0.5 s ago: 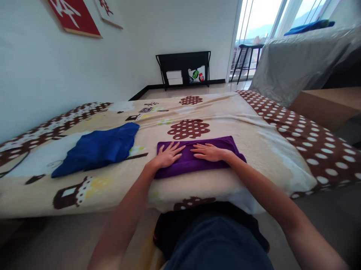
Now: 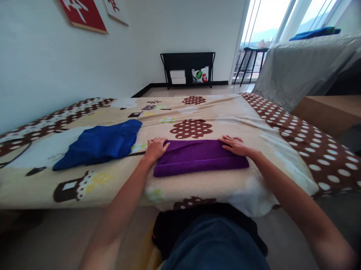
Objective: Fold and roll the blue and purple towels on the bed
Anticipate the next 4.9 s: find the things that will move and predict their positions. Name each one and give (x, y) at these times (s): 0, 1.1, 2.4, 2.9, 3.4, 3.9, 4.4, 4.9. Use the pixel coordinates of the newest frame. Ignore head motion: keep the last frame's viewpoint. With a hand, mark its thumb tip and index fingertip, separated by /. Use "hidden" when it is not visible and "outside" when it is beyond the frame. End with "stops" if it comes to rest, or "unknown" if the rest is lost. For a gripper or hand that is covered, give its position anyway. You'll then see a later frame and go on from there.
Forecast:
left hand: (169, 143)/(169, 141) (180, 150)/(182, 141) (165, 168)/(171, 161) (163, 173)/(170, 169) (175, 181)/(177, 165) (167, 168)/(170, 163) (193, 164)/(194, 149) (169, 163)/(173, 152)
right hand: (223, 146)/(219, 140) (223, 149)/(216, 144) (236, 161)/(229, 157) (237, 165)/(227, 160) (231, 175)/(225, 160) (225, 157)/(224, 156) (204, 161)/(196, 148) (227, 155)/(220, 146)

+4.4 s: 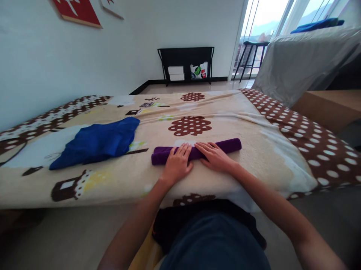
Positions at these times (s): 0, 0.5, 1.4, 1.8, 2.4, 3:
left hand: (192, 161)/(192, 146) (167, 161)/(171, 150) (189, 155)/(187, 146) (174, 159)/(174, 148) (163, 158)/(164, 149) (183, 161)/(190, 148)
right hand: (203, 159)/(194, 145) (227, 152)/(219, 142) (206, 155)/(204, 145) (221, 152)/(218, 143) (227, 151)/(227, 143) (214, 156)/(205, 145)

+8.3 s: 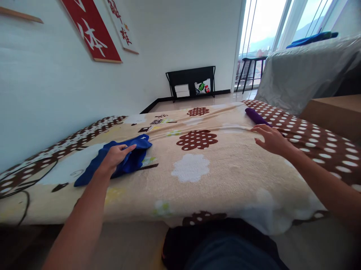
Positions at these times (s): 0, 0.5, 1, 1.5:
blue towel: (117, 158) (122, 158) (112, 143) (137, 125)
left hand: (137, 145)/(127, 153) (131, 140)/(123, 146) (88, 85)/(80, 92) (104, 55)/(101, 65)
right hand: (255, 138)/(251, 131) (247, 145)/(242, 138) (245, 147)/(240, 140) (226, 151)/(220, 146)

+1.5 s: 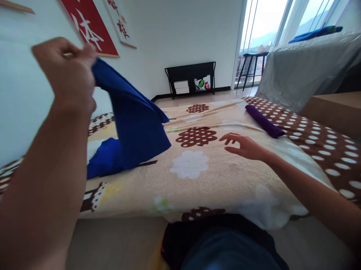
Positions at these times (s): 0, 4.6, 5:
blue towel: (135, 120) (201, 159) (204, 159)
left hand: (98, 44)/(96, 55) (135, 167)/(133, 168) (188, 153)/(185, 146)
right hand: (226, 147)/(219, 142) (275, 167)/(271, 155) (219, 146)/(219, 138)

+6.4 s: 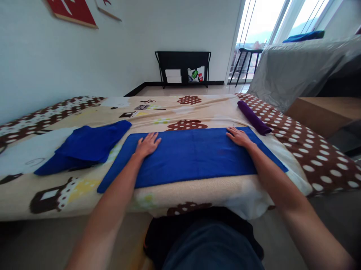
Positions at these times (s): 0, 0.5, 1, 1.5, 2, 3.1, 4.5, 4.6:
left hand: (160, 139)/(158, 134) (122, 171)/(122, 160) (103, 186)/(100, 191) unknown
right hand: (226, 134)/(225, 129) (261, 153)/(259, 144) (279, 167)/(285, 173) (286, 166)/(290, 174) (288, 170)/(291, 172) (267, 167)/(267, 156) (205, 142)/(205, 134) (194, 140)/(193, 133)

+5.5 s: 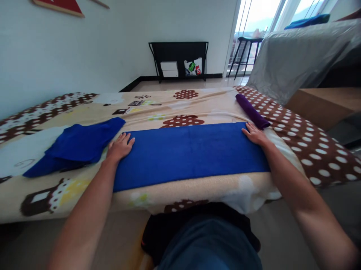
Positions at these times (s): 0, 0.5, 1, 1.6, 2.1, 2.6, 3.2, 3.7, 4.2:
left hand: (133, 139)/(130, 134) (106, 186)/(107, 169) (179, 160)/(180, 144) (139, 172)/(133, 159) (172, 146)/(172, 132) (144, 136)/(141, 131) (110, 184)/(109, 168) (176, 133)/(178, 133) (189, 125)/(189, 126)
right hand: (243, 129)/(246, 123) (268, 161)/(265, 149) (209, 155)/(204, 143) (246, 155)/(244, 145) (205, 140)/(205, 129) (230, 127)/(230, 122) (266, 158)/(265, 147) (210, 180)/(205, 173) (197, 178)/(192, 174)

